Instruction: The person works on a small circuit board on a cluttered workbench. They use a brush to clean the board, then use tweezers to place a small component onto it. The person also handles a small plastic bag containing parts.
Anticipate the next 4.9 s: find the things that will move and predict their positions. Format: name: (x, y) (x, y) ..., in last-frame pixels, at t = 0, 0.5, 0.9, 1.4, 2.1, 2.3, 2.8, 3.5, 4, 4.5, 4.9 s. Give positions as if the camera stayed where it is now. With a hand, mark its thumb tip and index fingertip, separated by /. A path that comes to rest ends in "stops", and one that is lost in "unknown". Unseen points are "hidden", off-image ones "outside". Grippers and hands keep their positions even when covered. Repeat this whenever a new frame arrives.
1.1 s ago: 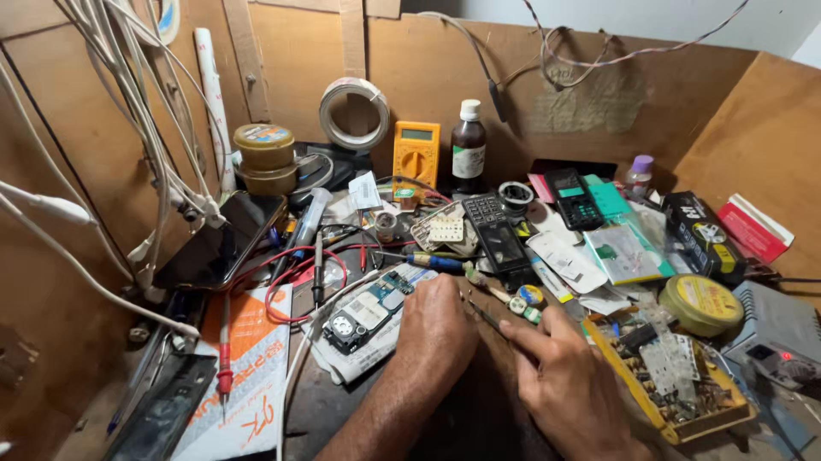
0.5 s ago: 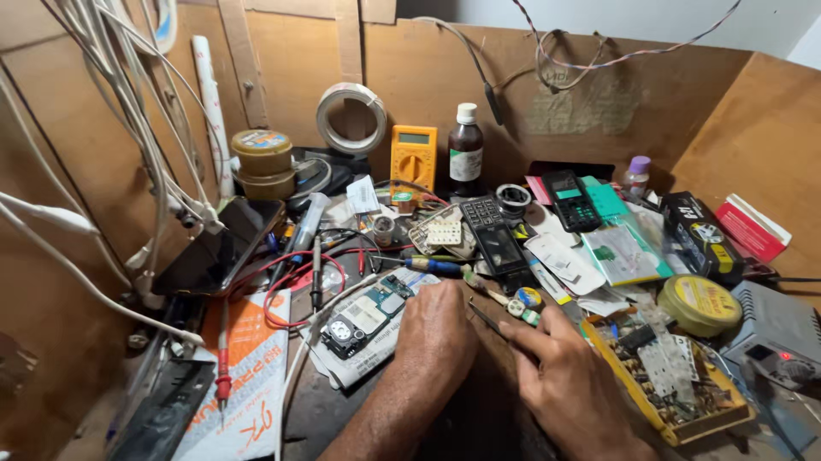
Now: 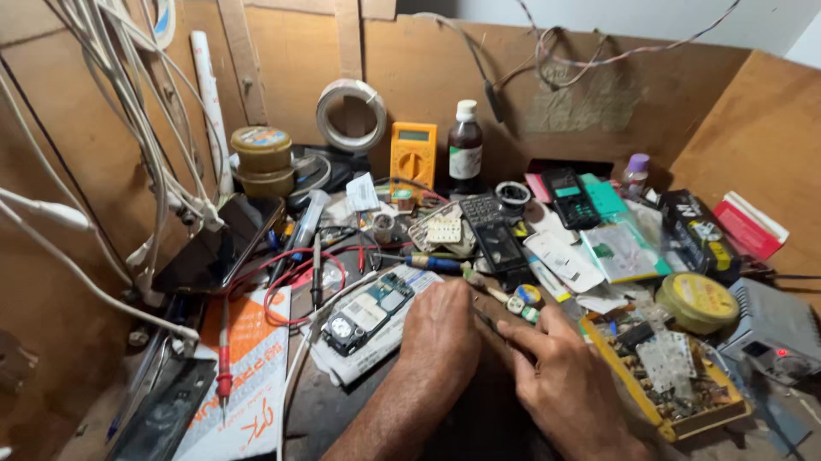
flat dark metal blade tool: (495, 325) (499, 331) (553, 297) (517, 291) (536, 292) (516, 292) (519, 284) (501, 332) (494, 330) (507, 325) (498, 331)
short thin wire piece: hidden hidden (484, 317) (483, 335) (487, 333) (484, 335) (490, 321) hidden hidden hidden hidden
left hand: (460, 310)/(460, 312) (458, 314)/(459, 311) (472, 324)/(462, 332) (476, 334)/(466, 344) (476, 335)/(468, 346) (474, 335)/(465, 343) (483, 326)/(478, 329) (466, 319)/(460, 326) (467, 307)/(450, 303) (457, 324)/(453, 320) (461, 320)/(455, 322)
right hand: (509, 351)/(506, 324) (518, 349)/(509, 327) (539, 323)/(539, 325) (499, 321)/(498, 326) (514, 312)/(516, 324) (500, 323)/(500, 330) (502, 316)/(498, 320) (518, 351)/(512, 326) (515, 353)/(503, 325) (524, 343)/(510, 323) (522, 355)/(504, 327)

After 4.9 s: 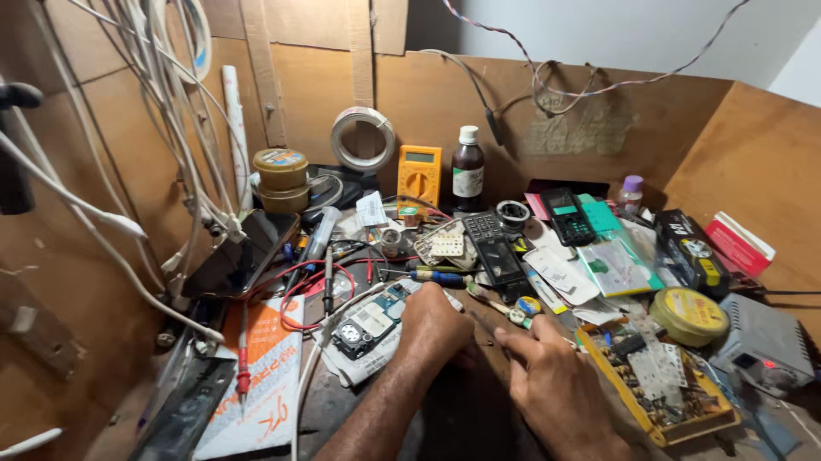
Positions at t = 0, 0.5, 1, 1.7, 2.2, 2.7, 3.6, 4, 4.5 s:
flat dark metal blade tool: (494, 334) (492, 331) (555, 320) (536, 292) (500, 336) stops
right hand: (517, 357)/(500, 331) (517, 353)/(501, 330) (546, 338)/(535, 315) (532, 303)/(529, 284) (511, 347)/(504, 324) (517, 358)/(498, 327) (519, 359)/(500, 326) (516, 357)/(499, 325) (512, 351)/(504, 328)

